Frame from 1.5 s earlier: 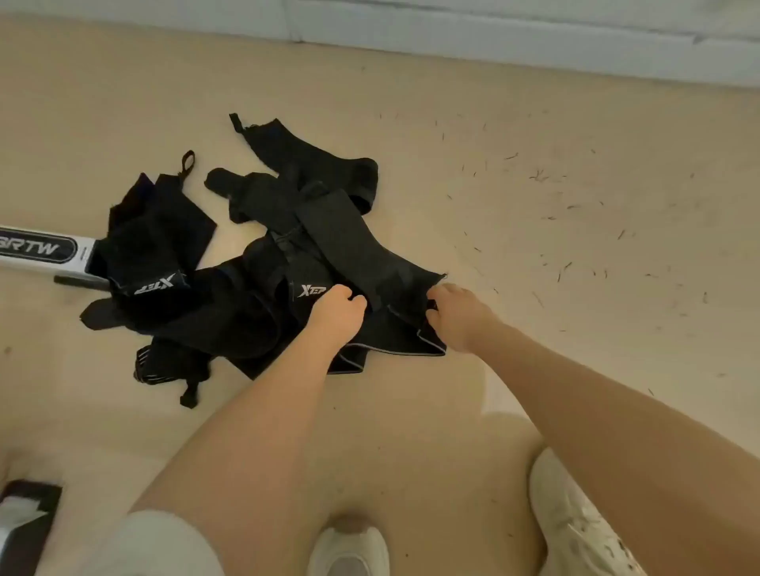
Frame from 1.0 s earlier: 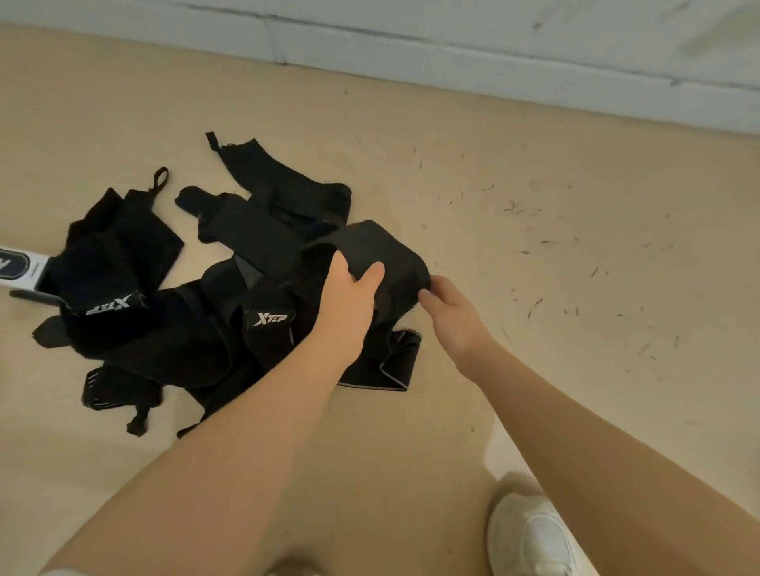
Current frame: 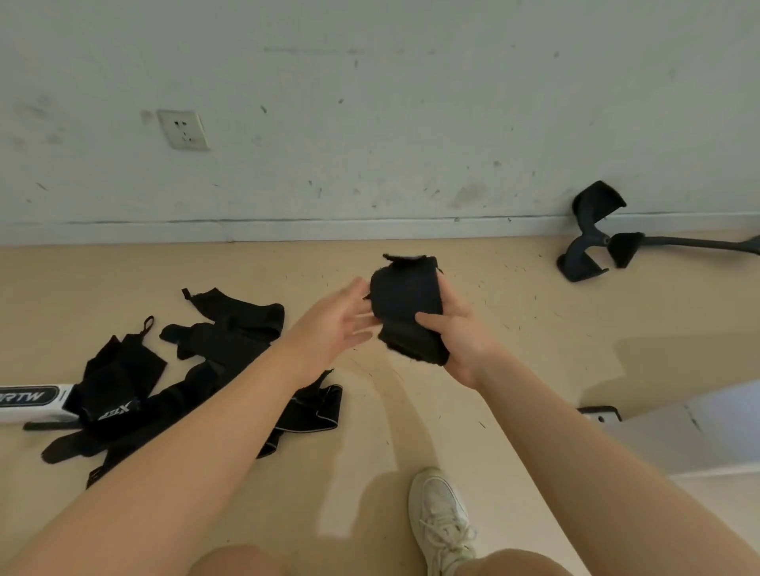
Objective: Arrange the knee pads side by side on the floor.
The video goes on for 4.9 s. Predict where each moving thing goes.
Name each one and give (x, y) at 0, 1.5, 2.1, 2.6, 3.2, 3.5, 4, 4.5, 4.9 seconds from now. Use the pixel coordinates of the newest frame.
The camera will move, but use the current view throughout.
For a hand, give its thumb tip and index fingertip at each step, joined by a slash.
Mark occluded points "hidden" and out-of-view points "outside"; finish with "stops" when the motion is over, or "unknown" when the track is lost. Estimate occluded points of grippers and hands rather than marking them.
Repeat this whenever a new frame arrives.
black XUEYING wrap with yellow logo: (410, 306) (392, 347) (436, 338) (404, 368) (404, 335) (439, 339) (455, 335) stops
black XUEYING wrap with yellow logo: (223, 344) (223, 344) (223, 344) (223, 344) (223, 344) (223, 344) (223, 344) (223, 344) (261, 325)
left hand: (366, 282)/(381, 285) (379, 260)/(373, 209) (409, 380)/(403, 379) (390, 362)/(399, 364) (393, 369)/(396, 348) (421, 363)/(432, 344) (352, 373)/(358, 350) (281, 404)/(279, 380) (280, 428)/(286, 401)
right hand: (411, 315)/(412, 264) (396, 333)/(381, 318) (465, 299)/(492, 286) (412, 387)/(412, 355) (421, 392)/(415, 368) (435, 388)/(433, 363) (399, 383)/(394, 367) (299, 395)/(308, 384) (365, 342)/(366, 336)

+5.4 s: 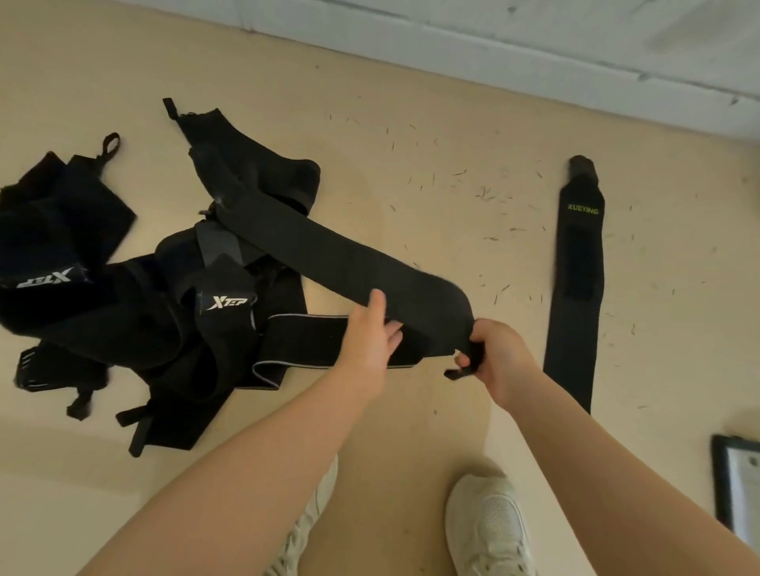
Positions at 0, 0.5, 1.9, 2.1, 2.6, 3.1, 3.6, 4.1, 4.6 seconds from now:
black XUEYING wrap with yellow logo: (338, 261) (407, 251) (711, 449) outside (599, 473) (595, 428) (565, 409) (574, 411) (570, 400)
left hand: (390, 295)/(390, 296) (398, 292)/(392, 230) (734, 414)/(721, 354) outside (569, 380)/(576, 359) (543, 337)/(567, 312) (532, 327)/(556, 298) (523, 329)/(566, 317) (543, 361)/(563, 318)
right hand: (470, 342)/(462, 333) (461, 285)/(466, 254) outside outside (635, 376)/(634, 356) (604, 350)/(589, 341) (585, 315)/(584, 315) (588, 312)/(592, 331) (567, 406)/(560, 413)

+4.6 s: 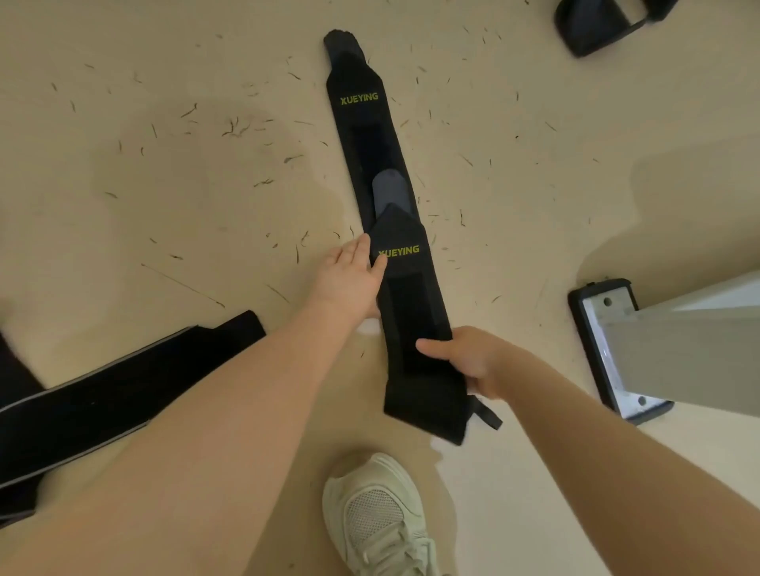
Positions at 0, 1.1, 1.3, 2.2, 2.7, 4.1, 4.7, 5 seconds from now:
black XUEYING wrap with yellow logo: (418, 333) (437, 285) (443, 300) (426, 280) stops
black wrap with grey edging and striped end: (107, 398) (107, 398) (107, 398) (199, 363) (150, 413) (184, 396) (237, 371) (213, 347)
left hand: (378, 301)/(384, 243) (433, 337)/(430, 277) (439, 337)/(430, 276) (162, 365)/(159, 303) (59, 482)/outside (102, 347)/(110, 320) (218, 417)/(235, 392) (148, 352)/(173, 338)
right hand: (410, 345)/(415, 350) (466, 380)/(455, 371) (489, 373)/(487, 404) (234, 363)/(220, 318) (221, 366)/(219, 340) (218, 389)/(202, 357) (237, 303)/(217, 287) (248, 320)/(242, 261)

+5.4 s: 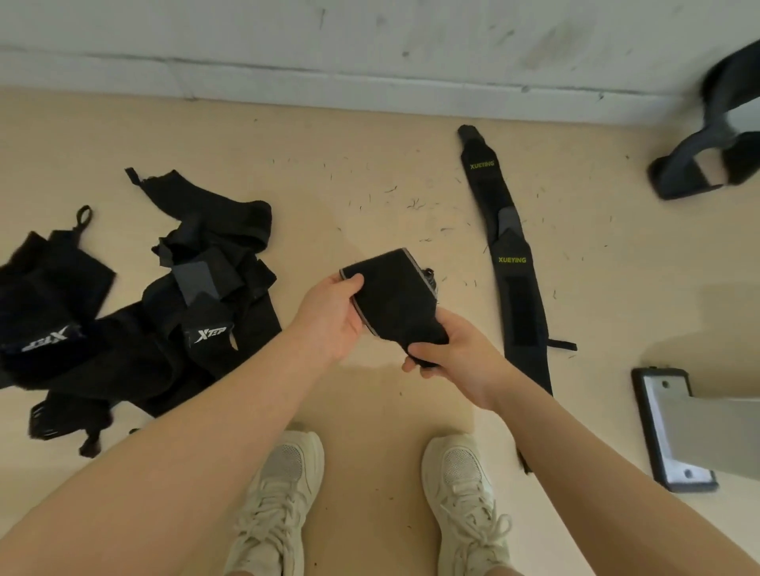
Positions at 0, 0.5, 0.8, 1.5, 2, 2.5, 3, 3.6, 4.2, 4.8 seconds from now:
black wrap with grey edging and striped end: (394, 297) (462, 363) (530, 417) (442, 276) (430, 269) (434, 239) stops
black XTEP wrap with white logo: (211, 347) (211, 347) (211, 347) (211, 347) (211, 347) (211, 347) (228, 329) (332, 356) (363, 312) (301, 299)
left hand: (364, 279)/(373, 271) (513, 348)/(493, 267) (566, 330)/(603, 294) (420, 217)/(408, 184) (422, 350)/(425, 307) (327, 323)/(341, 299) (234, 328)/(196, 298) (316, 325)/(321, 313) (340, 312)/(352, 311) (285, 351)/(279, 338)
right hand: (409, 348)/(400, 321) (506, 326)/(518, 291) (676, 254)/(637, 229) (460, 185)/(485, 150) (435, 321)/(436, 289) (373, 315)/(364, 297) (266, 336)/(275, 316) (355, 278)/(352, 269) (418, 251)/(421, 246) (337, 278)/(334, 272)

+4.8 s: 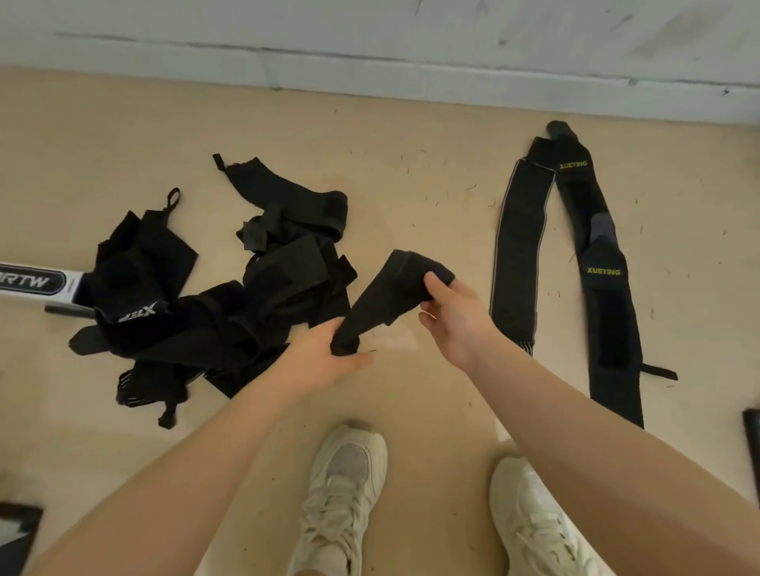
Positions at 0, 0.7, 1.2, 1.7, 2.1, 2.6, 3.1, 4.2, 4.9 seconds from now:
black XTEP wrap with white logo: (386, 297) (420, 357) (412, 359) (382, 381) (446, 385) (458, 414) (490, 324) (474, 317) (509, 330)
left hand: (368, 349)/(359, 335) (348, 334)/(361, 322) (306, 378)/(327, 347) (296, 387)/(326, 347) (355, 359)/(359, 346) (464, 369)/(457, 356) (472, 367)/(487, 351) (464, 293)/(473, 281) (487, 371)/(469, 366)
right hand: (426, 279)/(421, 272) (476, 299)/(489, 283) (348, 392)/(339, 356) (379, 371)/(375, 361) (421, 400)/(423, 409) (512, 358)/(500, 342) (531, 277)/(472, 311) (481, 275)/(473, 255) (551, 235)/(568, 186)

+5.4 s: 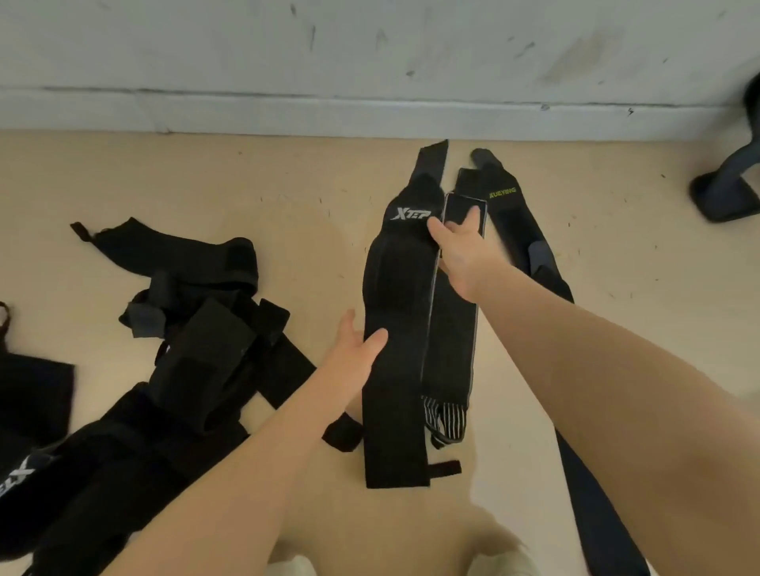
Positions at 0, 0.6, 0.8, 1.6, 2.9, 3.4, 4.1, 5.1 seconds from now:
black wrap with grey edging and striped end: (451, 321) (470, 291) (484, 295) stops
black XTEP wrap with white logo: (399, 321) (412, 331) (409, 335) (390, 316) stops
black wrap with small white label: (285, 371) (285, 371) (285, 371) (285, 386) outside (430, 451) (330, 328) (310, 296)
plain black wrap with velcro patch: (204, 362) (204, 362) (204, 362) (204, 362) (204, 362) (204, 362) (204, 362) (271, 391)
left hand: (384, 328)/(356, 309) (411, 414)/(417, 370) (402, 420)/(412, 387) (252, 416)/(250, 365) outside/(513, 477) (403, 444)/(412, 398) (321, 382)/(331, 340) (267, 339)/(281, 329)
right hand: (430, 221)/(468, 205) (452, 372)/(451, 349) (469, 381)/(472, 363) (295, 415)/(304, 404) (589, 483)/(559, 372) (435, 392)/(427, 359) (386, 373)/(370, 335) (270, 315)/(268, 299)

